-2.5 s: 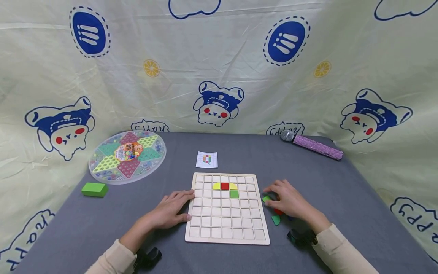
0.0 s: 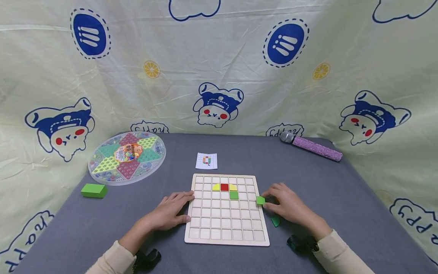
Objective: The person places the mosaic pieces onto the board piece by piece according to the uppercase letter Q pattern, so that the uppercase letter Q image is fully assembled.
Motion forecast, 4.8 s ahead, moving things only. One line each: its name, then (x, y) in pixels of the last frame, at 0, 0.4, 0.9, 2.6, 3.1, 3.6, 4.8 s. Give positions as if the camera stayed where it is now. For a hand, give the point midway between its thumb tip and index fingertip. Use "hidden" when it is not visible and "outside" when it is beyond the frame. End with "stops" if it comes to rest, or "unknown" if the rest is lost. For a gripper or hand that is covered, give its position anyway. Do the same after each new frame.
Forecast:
light green square tile: (261, 200) (249, 203) (238, 204) (234, 204) stops
right hand: (269, 200) (258, 202) (249, 203) (243, 203) (243, 203) (246, 199) (282, 196)

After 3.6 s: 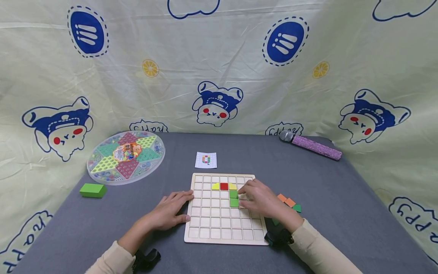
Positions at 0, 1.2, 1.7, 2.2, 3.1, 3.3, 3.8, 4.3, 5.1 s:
orange square tile: (282, 198) (282, 198) (280, 198) (281, 198) (281, 196) (281, 196) (270, 193) (249, 191) (223, 191)
right hand: (246, 198) (282, 195) (285, 196) (288, 196) (290, 196) (290, 196) (280, 193) (259, 190) (233, 191)

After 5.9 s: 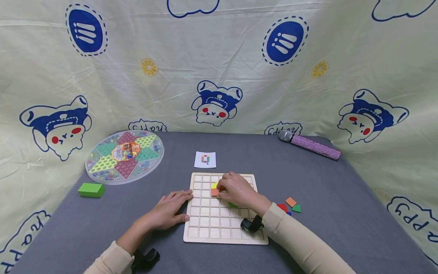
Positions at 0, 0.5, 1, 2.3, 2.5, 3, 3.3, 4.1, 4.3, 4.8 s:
right hand: (225, 192) (224, 192) (224, 193) (268, 193) (278, 195) (292, 199) (294, 200) (299, 201) (299, 202) (295, 200)

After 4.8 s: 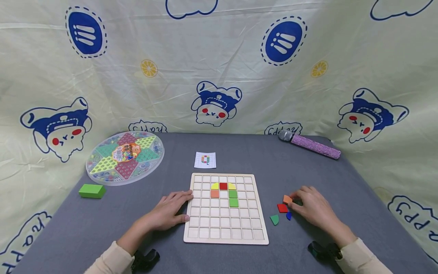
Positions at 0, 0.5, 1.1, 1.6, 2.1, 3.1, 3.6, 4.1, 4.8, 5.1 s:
orange square tile: (287, 199) (263, 197) (231, 198) (219, 199) (215, 201) stops
right hand: (295, 200) (272, 196) (241, 198) (229, 199) (225, 200) (225, 201) (226, 199) (240, 196) (271, 202) (285, 204)

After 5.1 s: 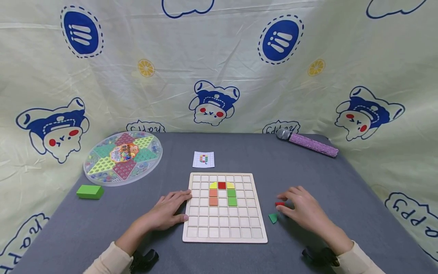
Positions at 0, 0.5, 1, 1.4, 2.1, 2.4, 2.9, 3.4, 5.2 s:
dark green quarter-circle tile: (299, 206) (299, 206) (299, 206) (297, 206) (293, 206) (292, 205) (275, 201) (252, 200) (214, 210)
right hand: (284, 202) (302, 207) (308, 210) (304, 209) (299, 208) (299, 207) (283, 202) (261, 201) (224, 210)

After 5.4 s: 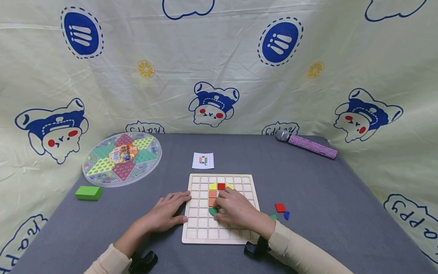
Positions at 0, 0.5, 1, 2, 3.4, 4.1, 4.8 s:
red square tile: (280, 208) (280, 208) (280, 208) (280, 208) (280, 207) (280, 207) (269, 207)
right hand: (223, 211) (224, 210) (239, 206) (277, 206) (288, 207) (288, 207) (278, 206)

